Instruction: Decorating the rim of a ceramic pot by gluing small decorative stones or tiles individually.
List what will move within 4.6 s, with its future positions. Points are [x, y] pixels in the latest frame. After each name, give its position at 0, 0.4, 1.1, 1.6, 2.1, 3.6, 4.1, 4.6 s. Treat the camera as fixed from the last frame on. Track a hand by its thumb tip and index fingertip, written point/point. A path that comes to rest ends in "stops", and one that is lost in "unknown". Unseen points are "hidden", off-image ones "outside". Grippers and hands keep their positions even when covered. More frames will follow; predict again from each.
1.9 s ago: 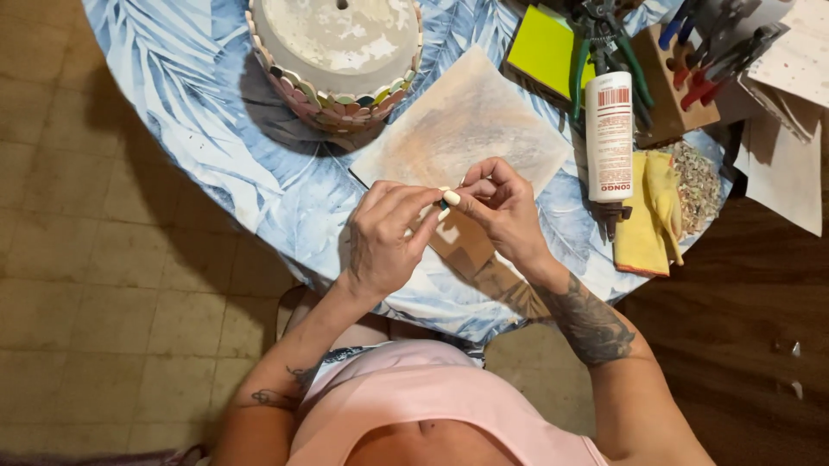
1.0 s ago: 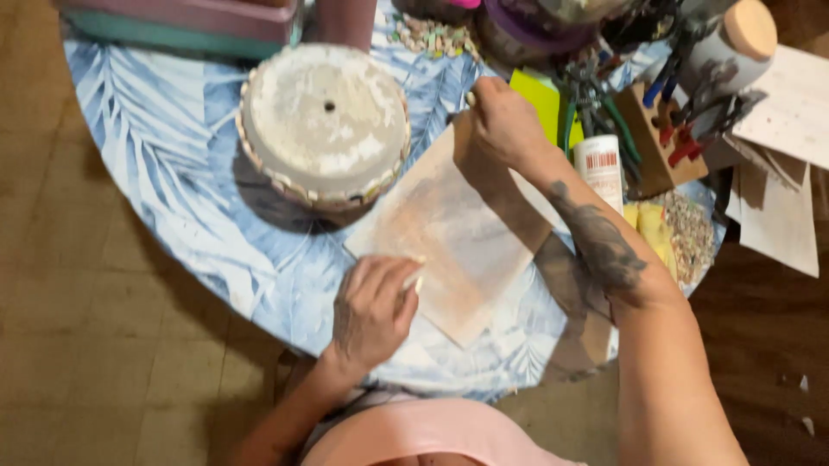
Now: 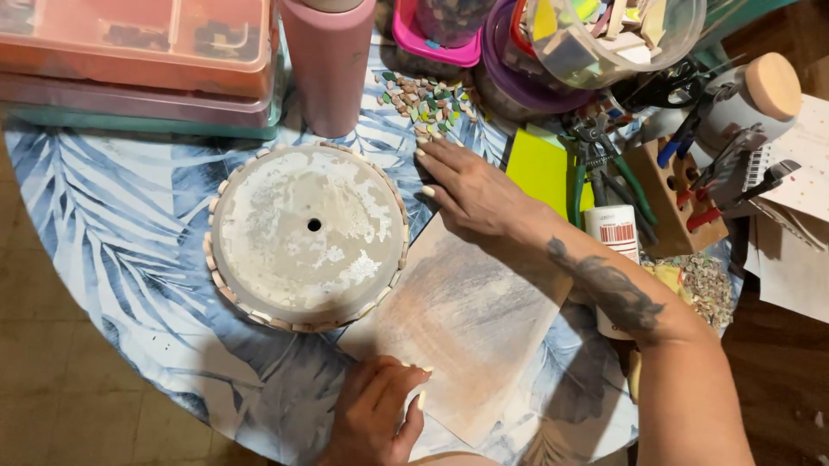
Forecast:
small mint green tile: hidden hidden hidden hidden hidden [472, 326] [458, 395] [446, 421]
left hand: [412, 391]/[424, 378] [408, 385]/[420, 375] [404, 387]/[416, 374] [400, 388]/[415, 377] [402, 385]/[415, 377] [440, 430]/[442, 401] [451, 420]/[460, 413] [442, 441]/[447, 434]
right hand: [425, 190]/[415, 155] [460, 151]/[443, 135] [427, 106]/[412, 97] [381, 112]/[369, 77] [413, 151]/[397, 117] [479, 329]/[478, 327] [461, 383]/[457, 380] [451, 406]/[445, 403]

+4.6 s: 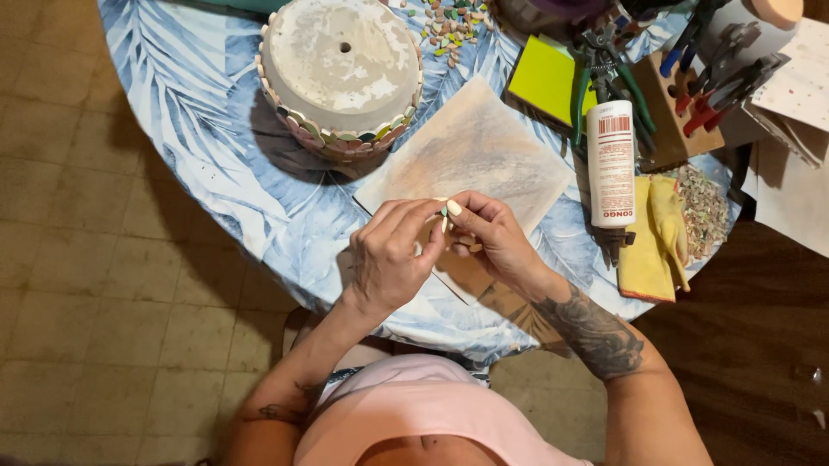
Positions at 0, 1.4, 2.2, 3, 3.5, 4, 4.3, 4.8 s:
small mint green tile: [443, 212] [442, 232] hidden hidden [461, 233] [456, 235] [457, 237] hidden
left hand: [438, 220]/[442, 205] [435, 243]/[442, 227] [442, 310]/[432, 262] [440, 314]/[431, 262] [447, 249]/[458, 224] [452, 245]/[458, 234] [451, 248]/[456, 235] [440, 287]/[441, 257]
right hand: [448, 207]/[444, 212] [444, 225]/[441, 246] [404, 182]/[416, 182] [474, 257]/[479, 256] [466, 230]/[462, 247] [459, 232]/[460, 255] [460, 233]/[460, 253] [456, 239]/[468, 238]

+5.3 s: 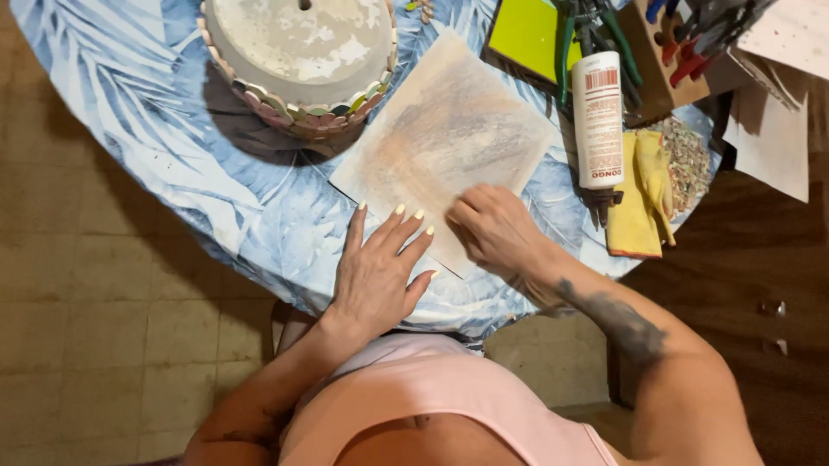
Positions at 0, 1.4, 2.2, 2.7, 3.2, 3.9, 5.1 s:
left hand: [434, 273]/[431, 235] [440, 281]/[433, 239] [463, 227]/[470, 208] [441, 270]/[434, 230] [441, 281]/[431, 230] [447, 251]/[435, 211] [456, 219]/[463, 210]
right hand: [447, 223]/[458, 222] [506, 216]/[504, 210] [473, 215]/[471, 228] [435, 201]/[449, 192] [462, 233]/[466, 218] [489, 211]/[497, 209] [464, 207]/[464, 226]

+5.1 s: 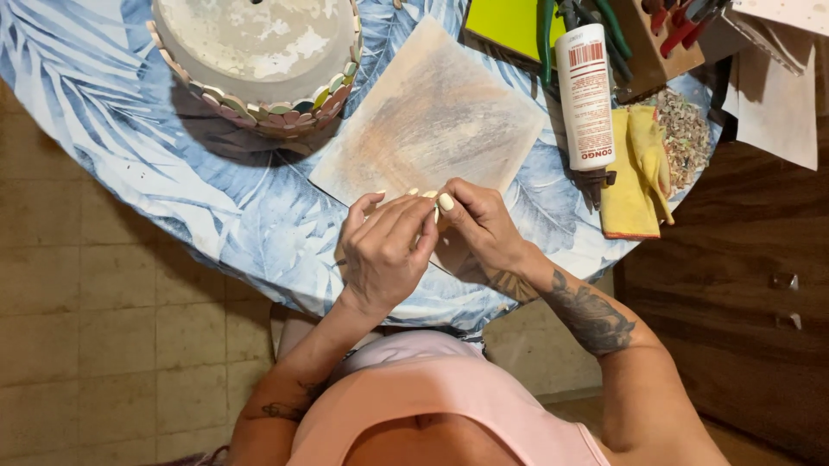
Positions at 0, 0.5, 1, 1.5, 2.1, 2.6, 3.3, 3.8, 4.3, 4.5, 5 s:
small mint green tile: [438, 205] [439, 219] [435, 217] hidden hidden hidden [457, 205] [433, 210] [424, 214] stops
left hand: [432, 211]/[437, 202] [437, 227]/[439, 212] [431, 228]/[432, 211] [427, 284]/[410, 232] [428, 291]/[410, 234] [428, 296]/[410, 236] [433, 238]/[429, 195] [423, 222]/[431, 206] [413, 221]/[422, 209] stops
right hand: [440, 199]/[442, 218] [437, 216]/[448, 234] [436, 211]/[449, 239] [414, 206]/[428, 205] [382, 186]/[394, 180] [422, 217]/[435, 214] [468, 203]/[471, 223] [433, 203]/[443, 233] [424, 210]/[424, 230] [426, 206]/[426, 225] [426, 202]/[429, 231]

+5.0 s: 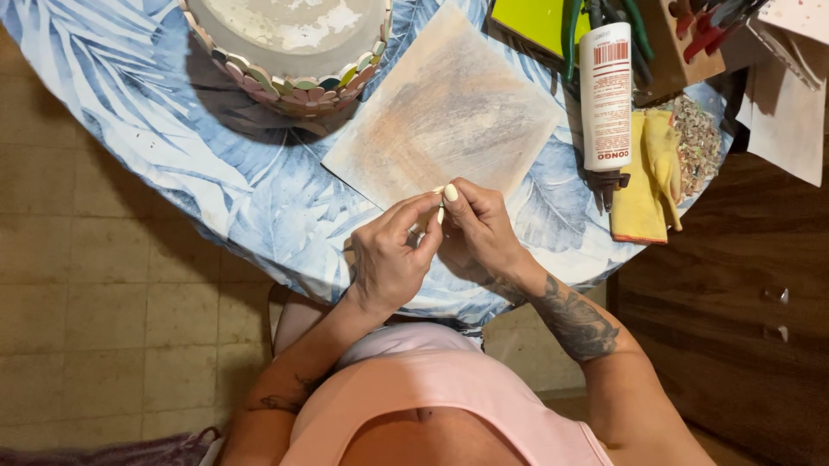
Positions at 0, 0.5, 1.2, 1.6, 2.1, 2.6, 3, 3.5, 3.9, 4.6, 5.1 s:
small mint green tile: [442, 198] [438, 201] hidden hidden hidden hidden hidden [463, 211] [451, 204] [451, 209] hidden
left hand: [435, 213]/[441, 197] [432, 214]/[436, 204] [431, 253]/[417, 210] [430, 258]/[417, 214] [429, 266]/[416, 218] [431, 268]/[417, 216] [430, 267]/[416, 217] [448, 236]/[448, 198] [445, 217]/[452, 202] [445, 224]/[445, 200] [429, 262]/[423, 220]
right hand: [446, 190]/[445, 220] [441, 194]/[437, 221] [453, 209]/[464, 209] [384, 144]/[398, 144] [376, 138]/[393, 140] [414, 184]/[429, 184] [453, 228]/[460, 227] [467, 204]/[469, 223] [450, 196]/[448, 219] [454, 203]/[452, 213] [383, 143]/[398, 148]

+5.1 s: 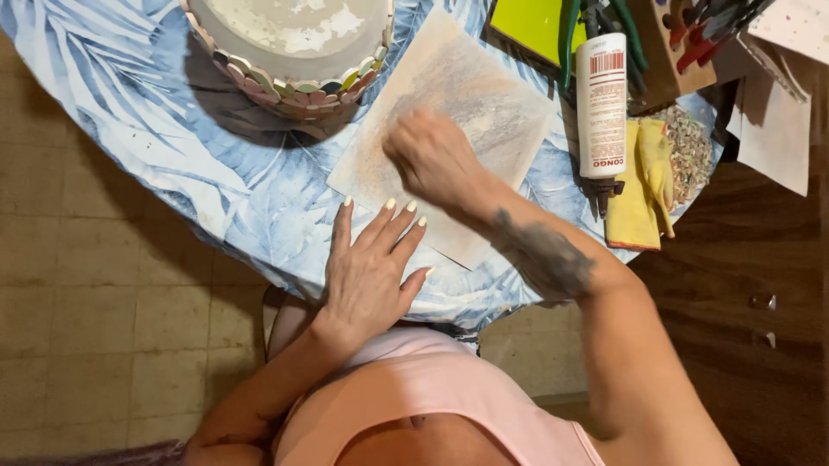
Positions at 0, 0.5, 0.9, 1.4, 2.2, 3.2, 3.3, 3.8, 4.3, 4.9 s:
left hand: [428, 267]/[422, 225] [432, 274]/[422, 226] [431, 276]/[421, 228] [433, 279]/[421, 227] [445, 222]/[453, 203] [431, 251]/[425, 217] [429, 252]/[423, 216] [435, 264]/[424, 218] [437, 270]/[424, 220] [437, 274]/[424, 222]
right hand: [384, 148]/[398, 153] [431, 214]/[449, 213] [427, 214]/[441, 211] [385, 156]/[397, 159] [453, 204]/[451, 229] [458, 204]/[467, 211] [433, 188]/[443, 195] [459, 215]/[469, 222] [434, 196]/[444, 203] [442, 212]/[453, 213]

